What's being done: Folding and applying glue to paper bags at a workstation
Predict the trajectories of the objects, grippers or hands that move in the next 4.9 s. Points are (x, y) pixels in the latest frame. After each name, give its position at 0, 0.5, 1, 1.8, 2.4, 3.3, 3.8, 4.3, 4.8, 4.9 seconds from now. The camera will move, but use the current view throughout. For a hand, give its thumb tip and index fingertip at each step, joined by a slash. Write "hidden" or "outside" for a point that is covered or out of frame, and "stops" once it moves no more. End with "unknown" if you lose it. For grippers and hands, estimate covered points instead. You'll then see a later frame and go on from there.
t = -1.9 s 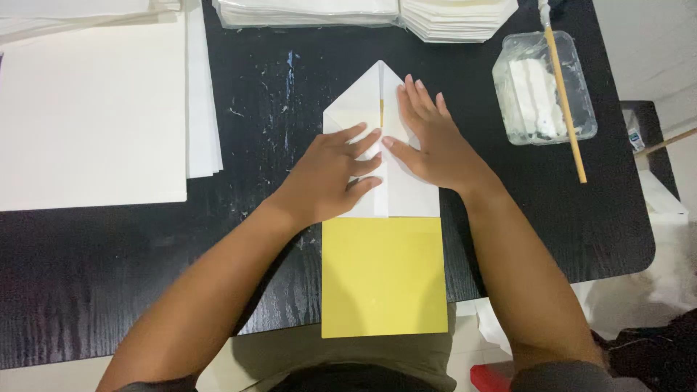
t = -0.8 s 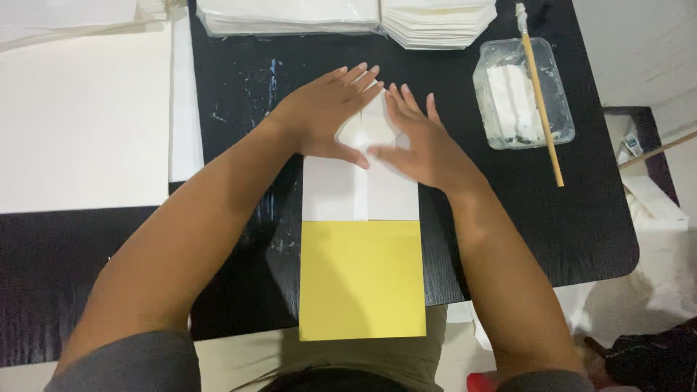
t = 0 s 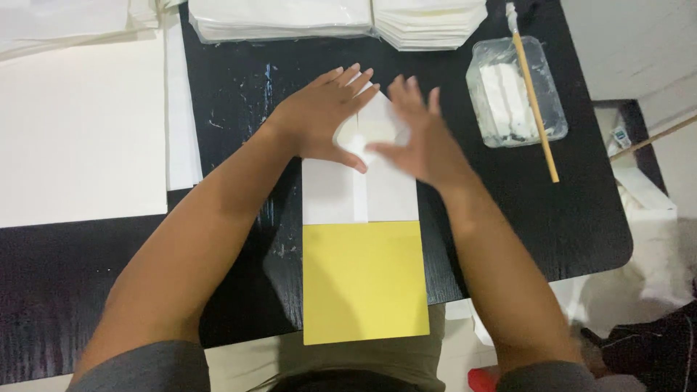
white paper bag with yellow card insert: (362, 213) (360, 212) (361, 210) (360, 212) (360, 213) (360, 213) (367, 231) (368, 233) (362, 238) (361, 237)
left hand: (362, 174)/(378, 87) (353, 196)/(351, 149) (377, 116)/(371, 74) (365, 202)/(367, 186) (338, 160)/(345, 143) (331, 154)/(340, 141) (349, 159)/(348, 157) (343, 151)/(343, 150) (346, 148)/(328, 114) (345, 148)/(324, 109)
right hand: (370, 151)/(393, 82) (360, 165)/(378, 100) (358, 164)/(378, 99) (381, 125)/(382, 96) (370, 164)/(356, 144) (358, 167)/(356, 170) (362, 148)/(355, 140) (359, 140)/(355, 120) (368, 133)/(393, 125) (374, 127)/(392, 122)

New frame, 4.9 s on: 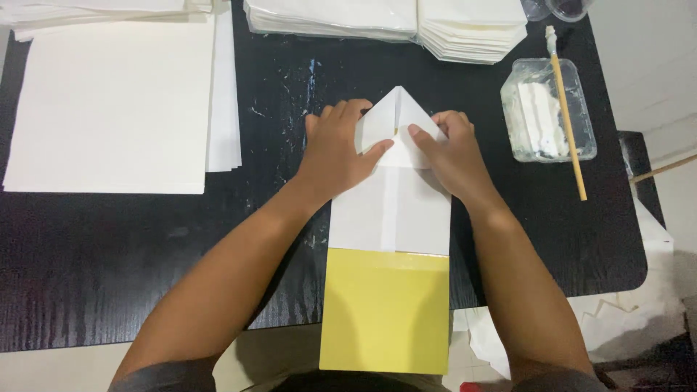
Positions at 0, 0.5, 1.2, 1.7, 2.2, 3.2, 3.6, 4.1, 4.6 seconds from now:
white paper bag with yellow card insert: (389, 236) (392, 222) (401, 221) (418, 228) (422, 240) (410, 273) (409, 271) (416, 251) (413, 259)
left hand: (383, 147)/(368, 107) (382, 136)/(359, 87) (378, 141)/(363, 97) (389, 160)/(378, 110) (397, 170)/(388, 142) (380, 157)/(386, 152) (380, 155)/(389, 150) (369, 142)/(373, 138) (386, 153)/(391, 128)
right hand: (413, 130)/(428, 127) (400, 154)/(420, 103) (401, 147)/(421, 97) (411, 145)/(424, 105) (409, 149)/(426, 145) (367, 185)/(386, 170) (369, 182)/(390, 170) (395, 158)/(417, 151) (385, 166)/(401, 155)

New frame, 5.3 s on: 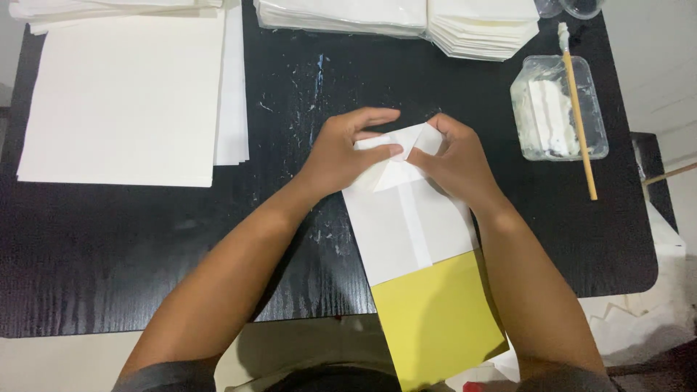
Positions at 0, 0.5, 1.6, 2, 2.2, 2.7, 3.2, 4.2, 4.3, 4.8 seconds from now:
white paper bag with yellow card insert: (421, 253) (422, 253) (415, 271) (421, 253) (421, 251) (421, 252) (418, 248) (407, 247) (408, 247) (406, 221)
left hand: (397, 151)/(398, 109) (395, 162)/(399, 137) (387, 150)/(386, 156) (391, 148)/(393, 144) (394, 158)/(392, 147) (392, 160)/(393, 149) (397, 157)/(396, 145) (384, 159)/(386, 139) (385, 158)/(387, 138) (386, 155)/(378, 120)
right hand: (406, 155)/(417, 146) (407, 144)/(412, 143) (374, 179)/(390, 164) (400, 156)/(416, 145) (406, 147)/(417, 139) (405, 159)/(412, 143) (404, 153)/(415, 138) (399, 185)/(393, 145) (398, 184)/(393, 147) (415, 152)/(420, 115)

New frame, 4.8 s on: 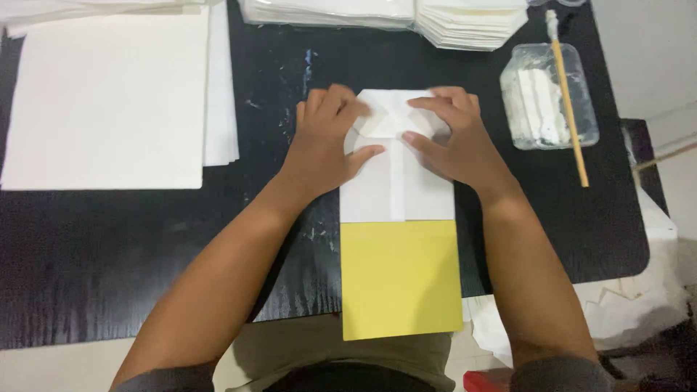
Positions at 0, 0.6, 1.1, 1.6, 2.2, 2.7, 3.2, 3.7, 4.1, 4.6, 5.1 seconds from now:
long wooden glue brush: (567, 98) (565, 94) (605, 78) (659, 56) (646, 68) (647, 64) (656, 66) (662, 64) (671, 68) (670, 63) (691, 71)
left hand: (377, 149)/(367, 114) (371, 146)/(380, 134) (378, 153)/(385, 133) (385, 152)/(387, 135) (390, 150)/(395, 132) (389, 150)/(393, 133) (389, 151)/(393, 133) (390, 150)/(394, 134) (388, 151)/(394, 133) (391, 154)/(393, 127) (388, 154)/(383, 116)
right hand: (405, 145)/(409, 107) (546, 97)/(548, 106) (672, 48)/(646, 20) (659, 51)/(617, 71) (649, 61)/(642, 57) (618, 63)/(622, 59) (632, 62)/(636, 59) (635, 62)/(635, 56) (669, 60)/(670, 57) (621, 65)/(646, 54) (665, 62)/(689, 57)

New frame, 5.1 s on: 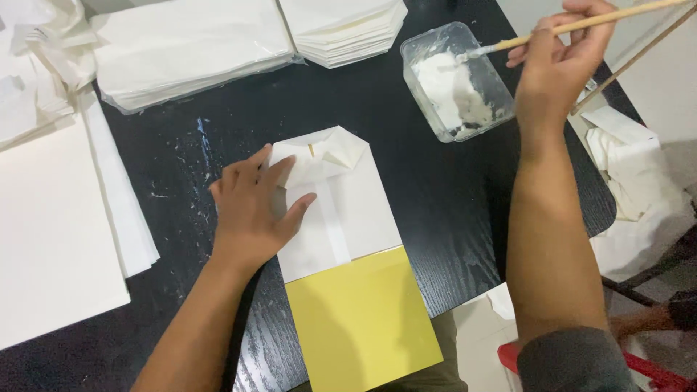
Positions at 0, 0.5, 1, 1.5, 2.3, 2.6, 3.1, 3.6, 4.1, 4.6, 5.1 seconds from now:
long wooden glue brush: (572, 26) (523, 35) (433, 77) (403, 95) (399, 95) (393, 94) (394, 95) (400, 95) (400, 95) (421, 85) (404, 89)
left hand: (309, 201)/(292, 163) (325, 205)/(326, 164) (365, 233)/(347, 195) (376, 242)/(350, 198) (382, 249)/(353, 201) (383, 247)/(355, 202) (386, 253)/(360, 205) (387, 254)/(363, 208) (386, 257)/(365, 209) (388, 253)/(367, 211) (316, 206)/(329, 188)
right hand: (549, 19)/(568, 9) (487, 41)/(499, 26) (367, 117)/(384, 95) (337, 141)/(354, 118) (341, 142)/(356, 118) (329, 146)/(344, 123) (337, 143)/(352, 121) (345, 144)/(358, 122) (340, 142)/(352, 116) (377, 116)/(390, 94) (360, 132)/(370, 110)

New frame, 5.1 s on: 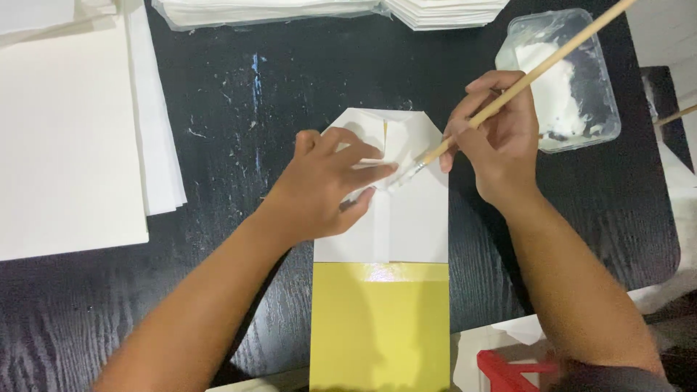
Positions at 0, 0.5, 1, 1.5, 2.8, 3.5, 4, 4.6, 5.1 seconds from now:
long wooden glue brush: (527, 79) (523, 82) (542, 86) (551, 84) (587, 68) (687, 83) outside (582, 87) (587, 84)
right hand: (451, 118)/(475, 95) (448, 121)/(469, 97) (455, 125)/(483, 101) (448, 137)/(474, 108) (468, 125)/(485, 96) (633, 78)/outside outside (567, 86)/(577, 54) (567, 86)/(590, 45)

